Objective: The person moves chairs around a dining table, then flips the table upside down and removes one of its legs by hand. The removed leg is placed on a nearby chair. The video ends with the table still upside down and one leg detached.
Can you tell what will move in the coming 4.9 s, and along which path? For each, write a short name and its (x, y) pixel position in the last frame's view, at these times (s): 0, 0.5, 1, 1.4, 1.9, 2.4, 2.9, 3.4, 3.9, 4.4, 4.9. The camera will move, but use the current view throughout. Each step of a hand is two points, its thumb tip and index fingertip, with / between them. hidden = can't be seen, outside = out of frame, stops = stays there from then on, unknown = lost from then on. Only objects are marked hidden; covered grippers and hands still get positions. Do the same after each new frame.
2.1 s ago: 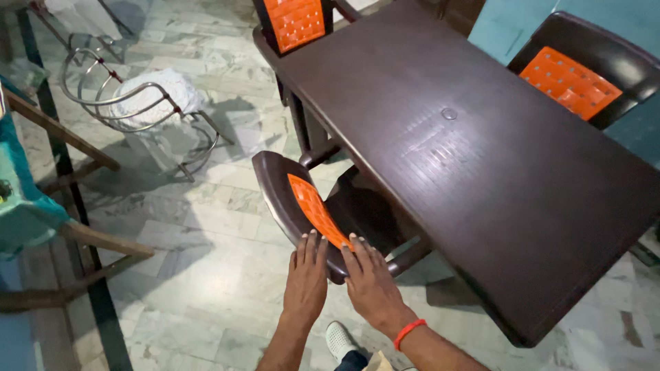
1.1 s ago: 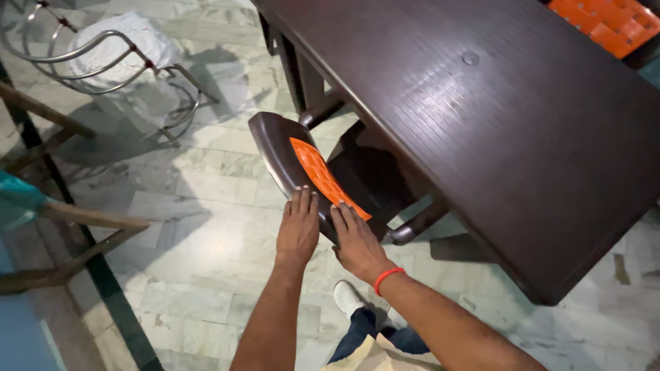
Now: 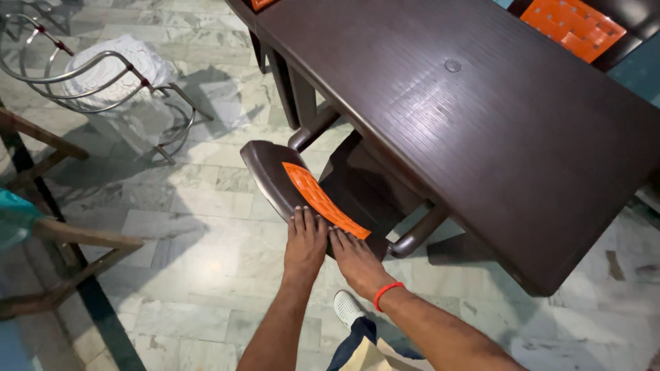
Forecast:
brown plastic armchair with orange back panel: (335, 194) (337, 223) (336, 253) (334, 256) (322, 268) (303, 287) (304, 284) (306, 281) (309, 280) (277, 316) outside
left hand: (320, 232)/(315, 214) (320, 272)/(317, 253) (305, 314)/(281, 290) (310, 306)/(300, 307) (292, 319)/(284, 322) (261, 346)/(252, 350) (265, 344)/(248, 343) (264, 347)/(250, 345) (261, 350)/(245, 357) outside outside
right hand: (349, 259)/(334, 230) (350, 300)/(335, 271) (354, 346)/(333, 310) (349, 361)/(325, 322) outside/(307, 336) (322, 366)/(327, 329) (394, 343)/(385, 310) (389, 330)/(372, 310) (393, 330)/(377, 320) (354, 364)/(346, 354) outside

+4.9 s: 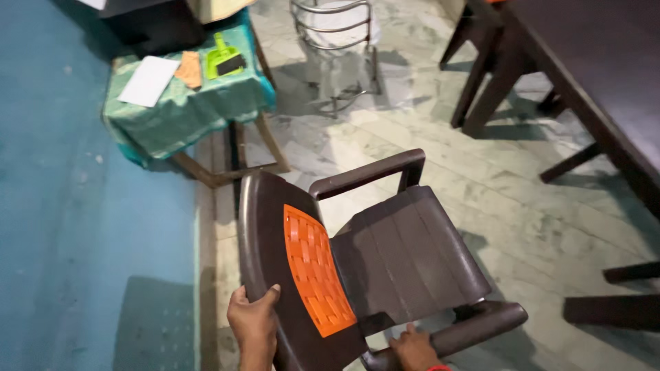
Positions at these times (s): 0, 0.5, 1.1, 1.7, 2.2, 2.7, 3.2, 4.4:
brown plastic armchair with orange back panel: (351, 268) (298, 265) (255, 279) (236, 284) (271, 218) stops
left hand: (275, 285)/(253, 281) (175, 277)/(162, 272) (103, 291)/(89, 289) (90, 306)/(71, 304) (145, 286)/(131, 271) (286, 282)/(272, 264) (457, 286)/(452, 253) outside
right hand: (397, 349)/(391, 338) (322, 356)/(314, 339) (262, 357)/(254, 344) (258, 296)/(254, 275) (297, 278)/(298, 249) (396, 290)/(402, 255) (550, 312)/(572, 277) outside

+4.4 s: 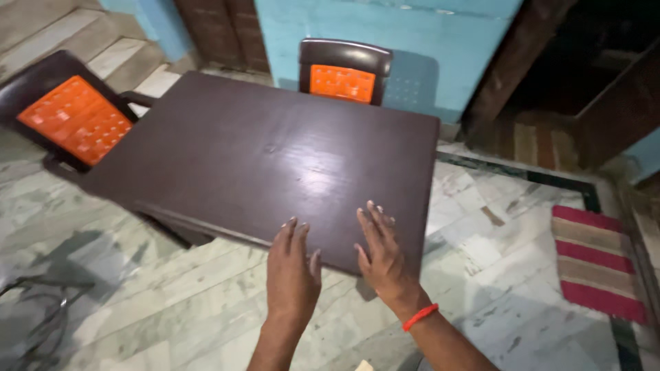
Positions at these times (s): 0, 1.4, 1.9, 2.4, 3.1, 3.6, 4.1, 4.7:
left hand: (317, 253)/(303, 225) (445, 92)/(435, 71) (448, 73)/(436, 56) (434, 65)/(420, 51) (395, 45)/(381, 31) (398, 29)/(386, 19) (390, 43)/(378, 37) (372, 51)/(359, 46)
right hand: (357, 245)/(361, 210) (461, 85)/(462, 54) (457, 61)/(450, 38) (440, 45)/(432, 22) (393, 27)/(384, 5) (390, 27)/(377, 13) (380, 53)/(366, 45) (365, 60)/(350, 53)

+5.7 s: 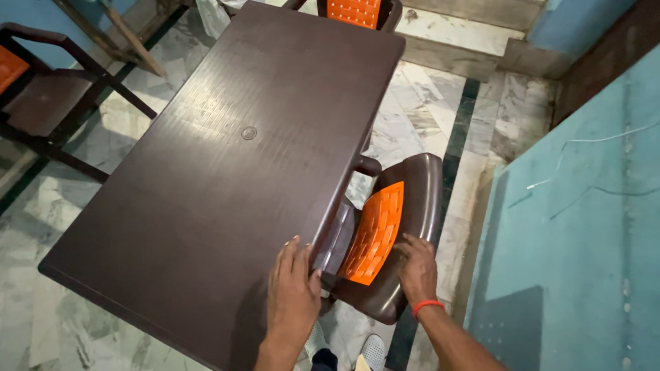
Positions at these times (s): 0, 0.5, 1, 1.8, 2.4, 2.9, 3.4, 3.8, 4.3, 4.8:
brown plastic armchair with orange back panel: (369, 237) (369, 237) (427, 261) (436, 263) (433, 265) (445, 281) (457, 297) (452, 288) stops
left hand: (317, 273)/(306, 245) (333, 278)/(323, 250) (356, 278)/(349, 249) (377, 288)/(373, 260) (365, 312)/(364, 282) (361, 311)/(358, 282) (368, 309)/(364, 280) (358, 311)/(352, 283) (281, 326)/(271, 298) (127, 369)/(109, 337)
right hand: (405, 258)/(396, 248) (443, 266)/(434, 252) (522, 303)/(509, 277) (462, 337)/(453, 312) (457, 335)/(447, 320) (487, 363)/(469, 342) outside/(479, 361) (455, 347)/(446, 315) (338, 305)/(331, 263) (180, 339)/(177, 294)

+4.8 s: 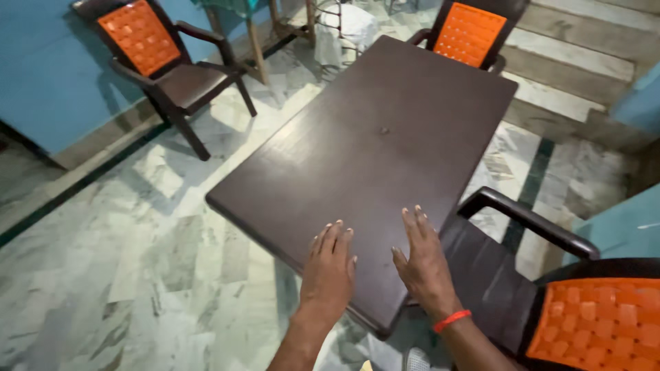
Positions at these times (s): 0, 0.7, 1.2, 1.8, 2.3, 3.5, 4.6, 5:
left hand: (355, 259)/(349, 230) (222, 232)/(213, 207) (176, 166)/(170, 143) (142, 111)/(141, 87) (142, 82)/(144, 61) outside outside outside
right hand: (393, 249)/(406, 209) (267, 216)/(273, 175) (213, 153)/(218, 115) (167, 109)/(181, 82) (167, 85)/(180, 59) outside outside outside

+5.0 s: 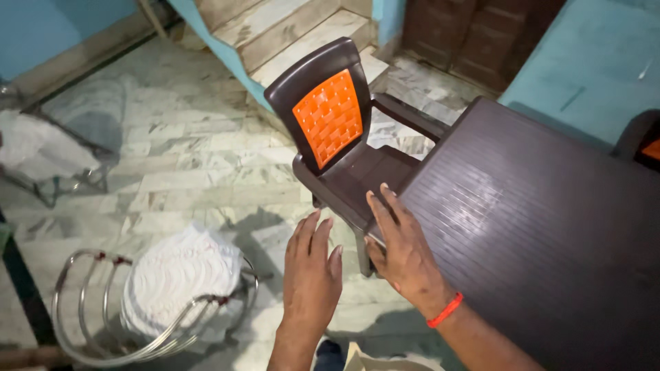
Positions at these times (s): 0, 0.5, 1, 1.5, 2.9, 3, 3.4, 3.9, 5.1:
brown plastic armchair with orange back panel: (345, 153) (345, 153) (345, 153) (345, 153) (343, 128) (343, 128) (337, 128) (312, 124) (287, 110)
left hand: (340, 250)/(328, 220) (283, 167)/(278, 136) (296, 104)/(293, 79) (298, 75)/(299, 54) (297, 86)/(304, 66) (296, 86)/(305, 66) (294, 86)/(302, 67) (266, 85)/(274, 66) (246, 68)/(251, 50)
right hand: (367, 241)/(373, 193) (304, 170)/(313, 127) (310, 108)/(320, 72) (311, 81)/(318, 52) (307, 75)/(323, 53) (307, 75)/(323, 54) (309, 73)/(325, 51) (306, 68)/(321, 43) (301, 73)/(315, 46)

